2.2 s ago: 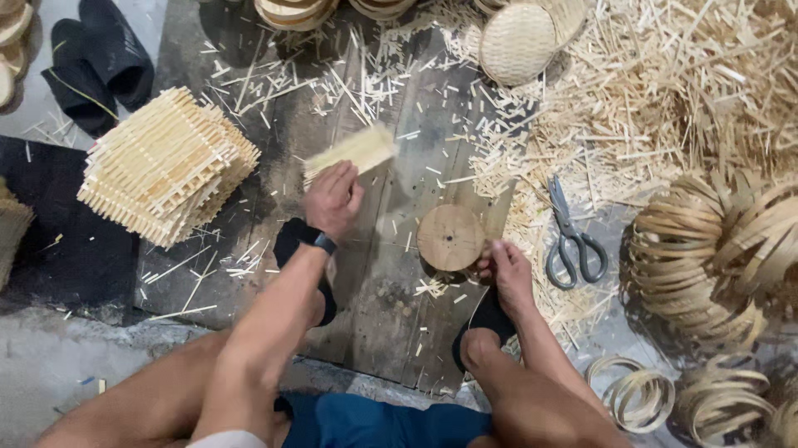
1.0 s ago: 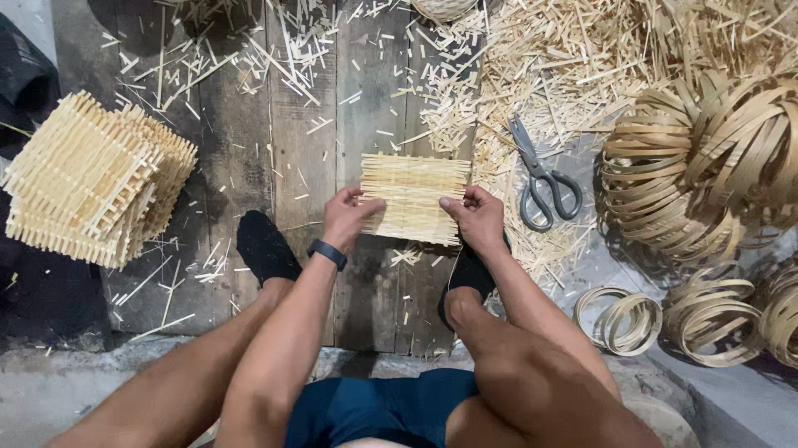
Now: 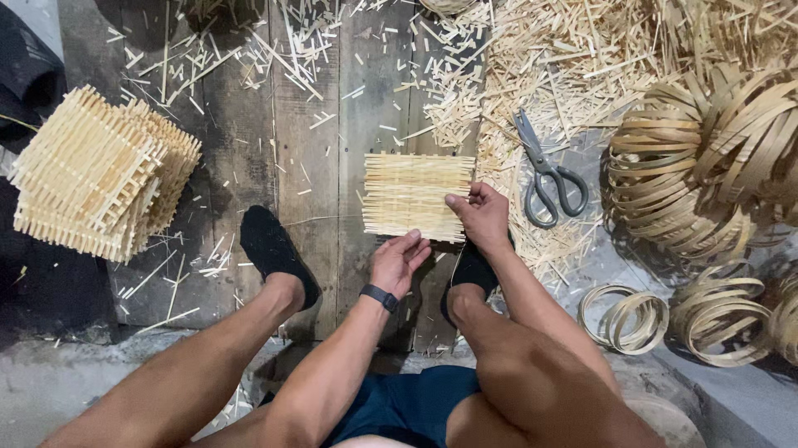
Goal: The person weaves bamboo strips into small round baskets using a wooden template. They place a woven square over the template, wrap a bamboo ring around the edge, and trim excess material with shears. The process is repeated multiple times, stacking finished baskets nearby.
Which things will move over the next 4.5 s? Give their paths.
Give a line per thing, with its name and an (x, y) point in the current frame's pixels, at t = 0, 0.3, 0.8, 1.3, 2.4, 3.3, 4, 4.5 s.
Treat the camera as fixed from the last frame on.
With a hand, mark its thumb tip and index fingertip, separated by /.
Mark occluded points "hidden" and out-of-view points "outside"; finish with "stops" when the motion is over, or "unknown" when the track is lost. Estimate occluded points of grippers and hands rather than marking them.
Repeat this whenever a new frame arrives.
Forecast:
woven bamboo square mat: (418, 197) (420, 196) (422, 197) (418, 193) (420, 195) (419, 191) (433, 202) (433, 202)
thin bamboo ring: hidden hidden hidden hidden hidden hidden (640, 288) (665, 273)
left hand: (414, 235)/(411, 236) (378, 206)/(364, 206) (383, 199)/(378, 197) (410, 232)/(407, 232) (413, 226)/(407, 223) (405, 225)/(408, 228) (436, 255)/(440, 255) (491, 263)/(485, 250)
right hand: (450, 199)/(455, 189) (451, 199)/(457, 190) (452, 199)/(457, 191) (450, 196)/(457, 188) (457, 182)/(483, 163) (578, 233)/(601, 228) (614, 287)/(635, 275) (652, 302)/(654, 291)

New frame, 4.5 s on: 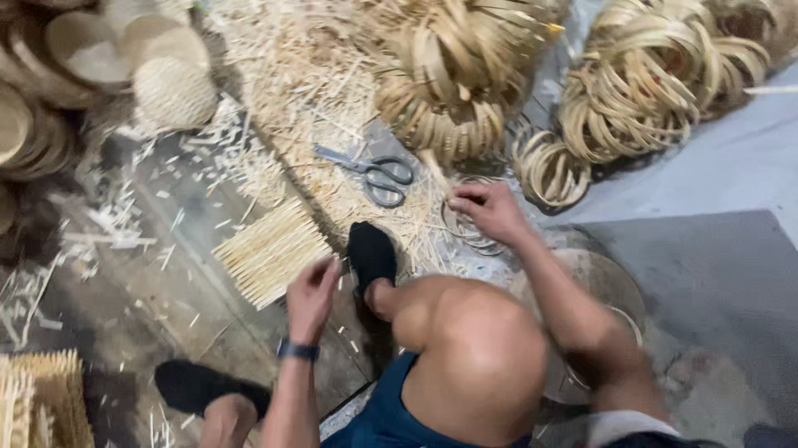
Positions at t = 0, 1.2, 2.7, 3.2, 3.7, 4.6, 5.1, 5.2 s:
thin bamboo ring: (446, 180) (229, 353) (272, 253) (275, 251) (280, 249) stops
left hand: (335, 263)/(332, 258) (97, 298)/(156, 321) (240, 268)/(236, 266) (245, 264)/(239, 264) (247, 261)/(237, 259) (254, 219)/(254, 218) stops
right hand: (455, 204)/(455, 196) (139, 344)/(136, 334) (297, 234)/(299, 224) (298, 232)/(301, 224) (302, 225)/(306, 216) (297, 268)/(299, 282) (297, 269)/(300, 260) (293, 270)/(296, 259)

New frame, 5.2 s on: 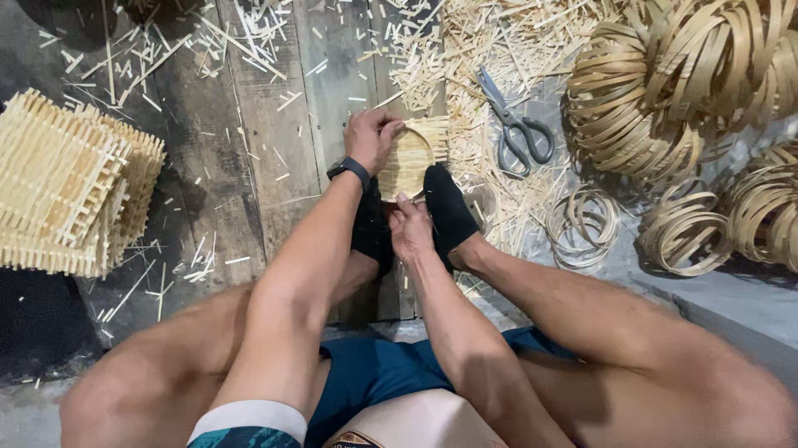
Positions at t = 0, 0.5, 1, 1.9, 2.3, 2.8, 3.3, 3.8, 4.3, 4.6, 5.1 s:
woven bamboo square mat: (408, 158) (417, 168) (421, 178) (413, 199) (404, 211) (396, 219) (400, 218) (399, 211) (405, 198) (403, 200) (413, 222)
thin bamboo ring: (400, 163) (398, 172) (395, 178) (404, 196) (404, 205) (399, 210) (401, 207) (402, 205) (398, 196) (395, 195) (403, 219)
grey-handled metal shears: (512, 122) (512, 122) (512, 122) (512, 122) (512, 122) (512, 122) (512, 122) (512, 122) (512, 122) (512, 122) (496, 158)
left hand: (399, 124)/(395, 124) (391, 134)/(388, 132) (387, 137)/(380, 136) (402, 158)/(398, 152) (401, 167)/(399, 161) (393, 171)/(393, 176) (398, 163)/(392, 164) (392, 159)/(387, 166) (368, 174)/(363, 171) (380, 180)/(370, 159) (394, 250)/(399, 241)
right hand: (398, 195)/(402, 186) (390, 209)/(385, 214) (402, 212)/(398, 226) (402, 220)/(396, 232) (419, 227)/(407, 235) (418, 230)/(403, 228) (433, 201)/(439, 196) (426, 185)/(434, 185) (388, 156)/(399, 154) (439, 143)/(444, 138) (534, 174)/(537, 168)

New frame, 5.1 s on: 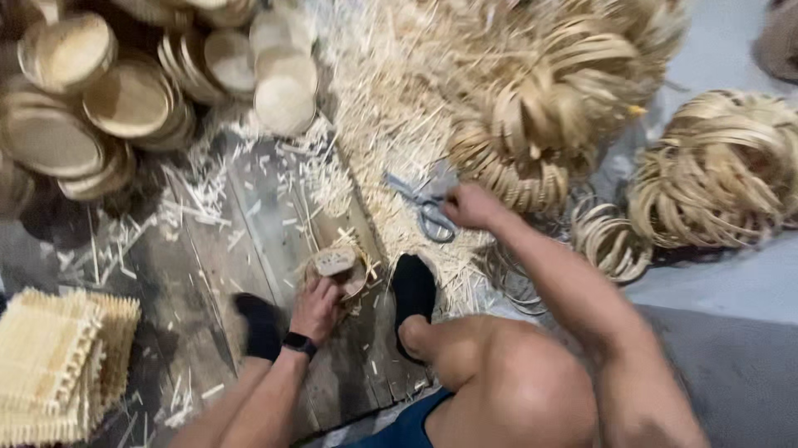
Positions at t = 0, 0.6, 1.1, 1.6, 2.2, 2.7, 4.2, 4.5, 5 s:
woven bamboo square mat: (338, 273) (332, 234) (335, 241) (341, 240) (349, 236) stops
thin bamboo ring: (338, 273) (332, 234) (335, 241) (341, 240) (349, 236) stops
round wooden template: (335, 266) (331, 239) (334, 244) (341, 242) (350, 236) stops
grey-handled metal shears: (424, 205) (449, 217) (405, 281) (414, 242) (408, 228) (408, 232) (411, 243) (408, 233) (409, 228)
left hand: (335, 302)/(337, 293) (347, 249)/(329, 224) (351, 252)/(318, 232) (356, 248)/(316, 229) (357, 251)/(334, 219) (343, 254)/(336, 224) (359, 256)/(356, 224) (366, 250)/(334, 221) (369, 250)/(335, 214)
right hand: (441, 212)/(446, 207) (447, 231)/(452, 218) (371, 264)/(382, 276) (409, 248)/(422, 227) (407, 238)/(422, 215) (413, 238)/(424, 220) (396, 252)/(406, 259) (411, 242)/(427, 221) (416, 233)/(427, 218)

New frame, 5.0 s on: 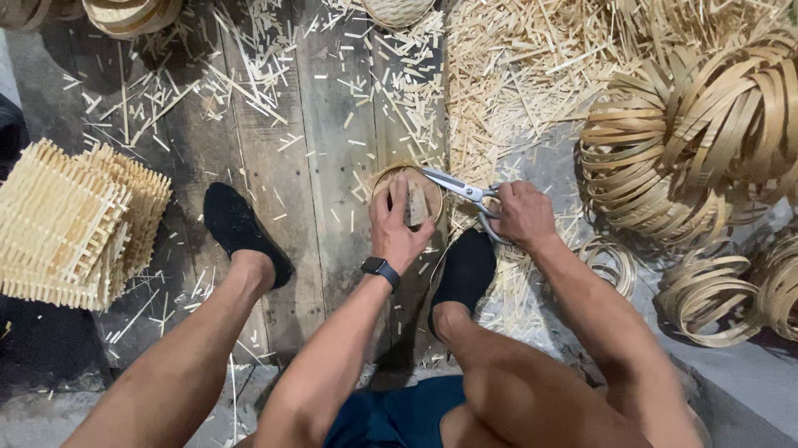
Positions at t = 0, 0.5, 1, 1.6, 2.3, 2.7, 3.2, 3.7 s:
round wooden template: (411, 202) (410, 203) (407, 205) (401, 212) (400, 211) (412, 221) (411, 199) (407, 208)
grey-handled metal shears: (475, 195) (468, 192) (461, 189) (511, 184) (509, 173) (514, 180) stops
left hand: (429, 223)/(399, 174) (414, 223)/(407, 184) (396, 229)/(423, 195) (395, 201)/(353, 181) (376, 182)/(357, 167) (403, 190)/(402, 184) (378, 196)/(386, 197) (383, 219)/(390, 222)
right hand: (485, 210)/(503, 196) (481, 209)/(499, 192) (481, 199)/(494, 183) (501, 205)/(526, 198) (505, 196)/(532, 183) (439, 207)/(441, 204) (441, 204)/(443, 213) (436, 219)/(437, 224)

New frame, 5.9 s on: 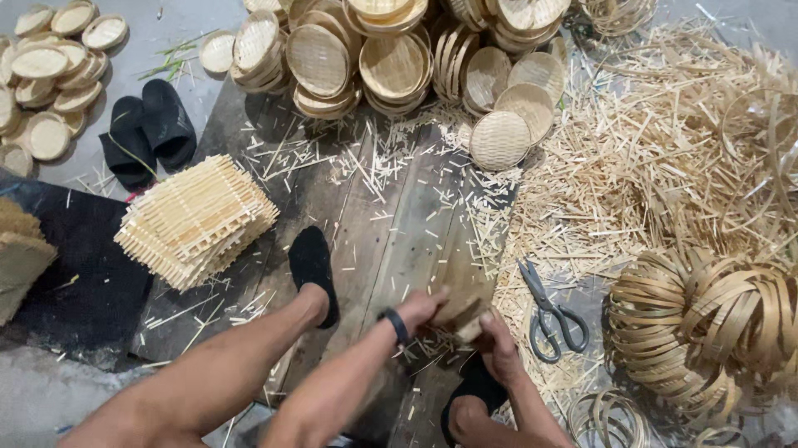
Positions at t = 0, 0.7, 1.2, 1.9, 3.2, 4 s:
woven bamboo square mat: (202, 209) (195, 205) (201, 185) (446, 289) (443, 280) (445, 283)
thin bamboo ring: hidden hidden hidden hidden (621, 411) (626, 395)
round wooden template: (464, 316) (443, 283) (443, 283) hidden hidden hidden
left hand: (443, 289)/(444, 297) (212, 219)/(162, 205) (148, 195)/(146, 201) (414, 280)/(406, 269) (409, 289)/(389, 291) (431, 319)/(431, 319)
right hand: (487, 319)/(469, 304) (476, 314)/(466, 314) (480, 314)/(474, 313) (472, 302)/(480, 297) (609, 414)/(621, 416) (609, 403)/(615, 408)

